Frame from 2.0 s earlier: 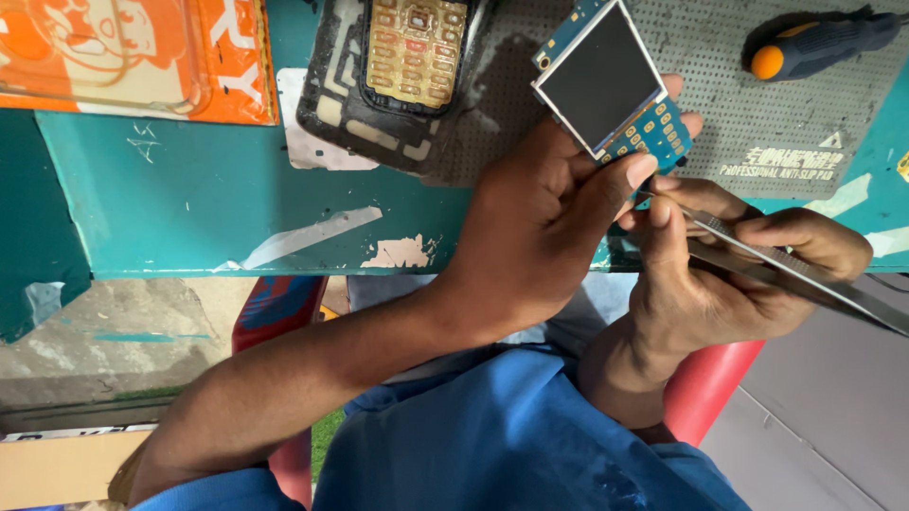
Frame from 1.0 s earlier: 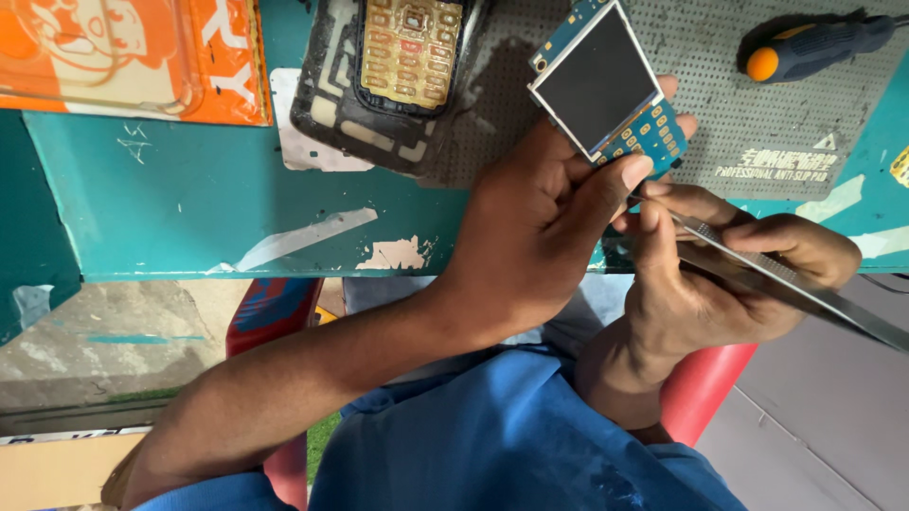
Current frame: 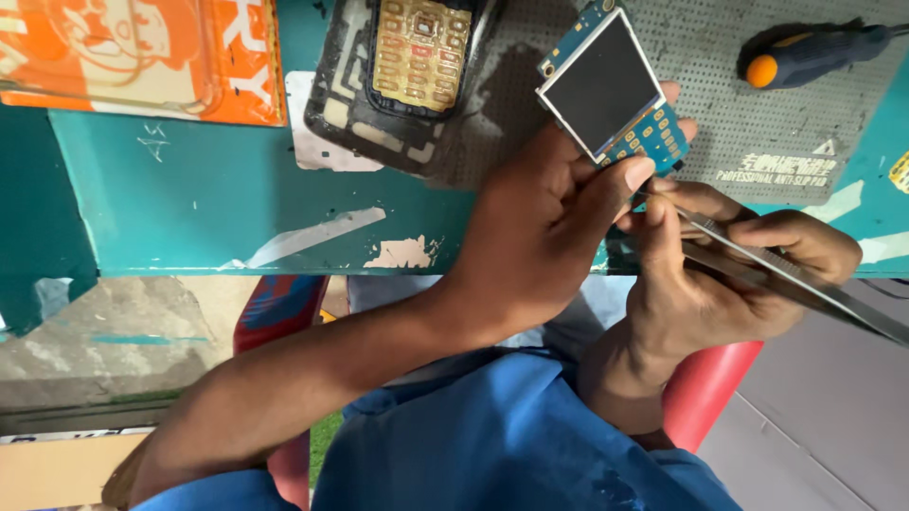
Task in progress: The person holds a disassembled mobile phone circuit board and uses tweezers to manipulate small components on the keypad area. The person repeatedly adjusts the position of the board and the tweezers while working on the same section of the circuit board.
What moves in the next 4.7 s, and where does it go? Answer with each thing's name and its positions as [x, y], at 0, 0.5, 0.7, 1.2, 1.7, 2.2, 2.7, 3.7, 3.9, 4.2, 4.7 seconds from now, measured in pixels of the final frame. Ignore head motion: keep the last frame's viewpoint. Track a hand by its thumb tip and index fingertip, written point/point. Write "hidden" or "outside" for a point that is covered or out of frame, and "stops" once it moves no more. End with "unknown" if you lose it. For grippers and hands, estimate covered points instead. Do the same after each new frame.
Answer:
blue phone circuit board with screen: [615, 102] [616, 100] [615, 100] [616, 102] [620, 100] [617, 93] [599, 110] [614, 199] [621, 202] [628, 200] [613, 201]
metal tweezers: [781, 274] [782, 280] [782, 269] [777, 281] [779, 280] [780, 281] [807, 274] [772, 310] [773, 321] [780, 318] [776, 308]
left hand: [637, 172]/[649, 114] [639, 170]/[650, 108] [635, 171]/[646, 110] [638, 171]/[653, 119] [633, 177]/[640, 141] [643, 166]/[651, 128] [631, 176]/[640, 121] [618, 268]/[655, 187] [619, 273]/[662, 187] [620, 268]/[666, 186] [619, 258]/[667, 185]
right hand: [667, 193]/[751, 228] [666, 187]/[753, 227] [664, 190]/[747, 224] [663, 192]/[741, 228] [659, 190]/[741, 224] [659, 187]/[740, 224] [690, 222]/[780, 247] [666, 265]/[727, 287] [670, 265]/[730, 291] [672, 262]/[735, 287] [673, 259]/[729, 277]

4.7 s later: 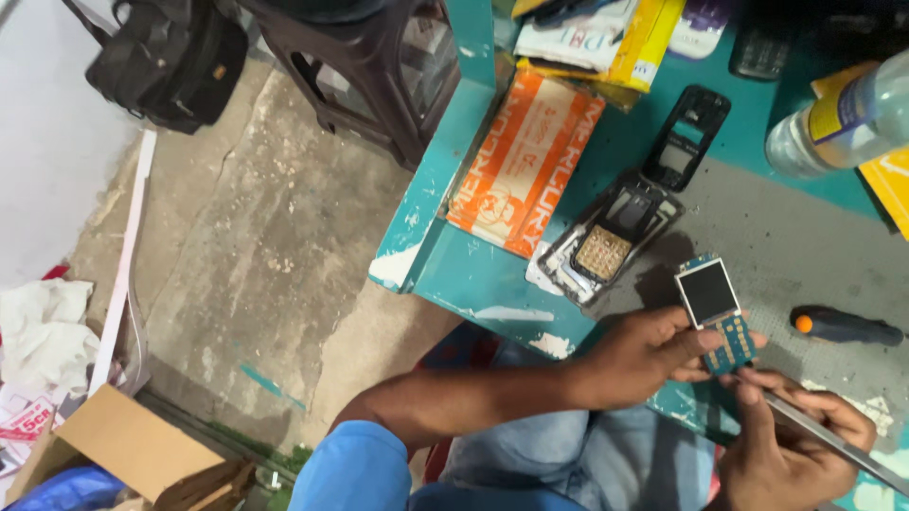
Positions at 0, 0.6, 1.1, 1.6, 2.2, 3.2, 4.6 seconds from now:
blue phone circuit board with screen: [714, 314] [718, 313] [714, 307] [715, 312] [719, 312] [732, 322] [741, 304]
metal tweezers: [827, 437] [822, 431] [823, 422] [819, 415] [819, 417] [868, 447] [851, 445]
left hand: [714, 334]/[746, 321] [716, 333]/[741, 327] [710, 329]/[738, 314] [712, 333]/[743, 315] [719, 338]/[741, 327] [732, 353]/[760, 346] [744, 336]/[766, 331]
right hand: [752, 388]/[791, 405] [748, 384]/[794, 400] [754, 390]/[798, 402] [771, 406]/[828, 412] [764, 409]/[815, 422] [758, 394]/[831, 413] [764, 379]/[829, 416]

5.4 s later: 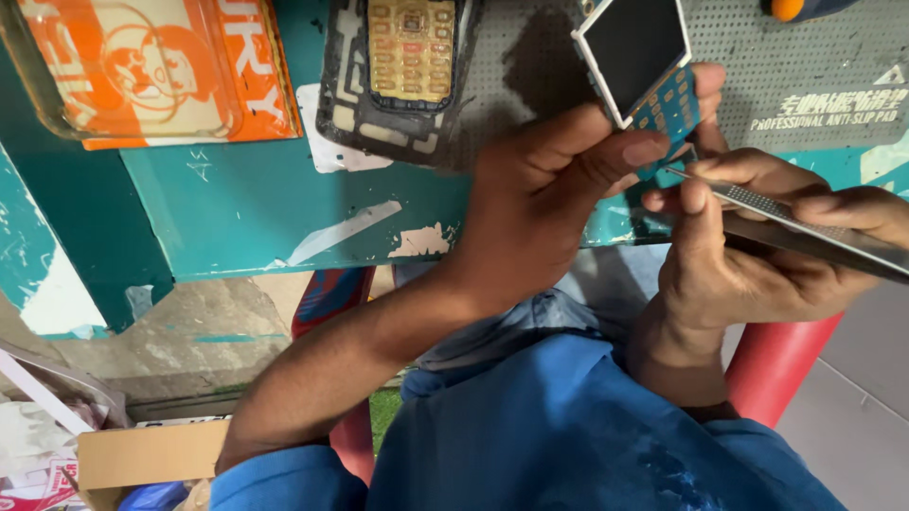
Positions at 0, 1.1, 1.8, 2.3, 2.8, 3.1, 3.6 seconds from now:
blue phone circuit board with screen: [642, 71] [629, 72] [629, 76] [630, 73] [622, 76] [627, 76] [628, 80]
metal tweezers: [810, 227] [796, 228] [790, 228] [788, 230] [788, 220] [791, 219] [791, 227]
left hand: [642, 154]/[667, 133] [636, 146]/[655, 116] [634, 144]/[654, 113] [636, 138]/[655, 107] [627, 145]/[652, 111] stops
right hand: [699, 165]/[817, 198] [688, 160]/[816, 167] [679, 166]/[772, 163] [678, 167]/[775, 164] [676, 161]/[727, 155] [681, 162]/[758, 162] [679, 165]/[778, 165]

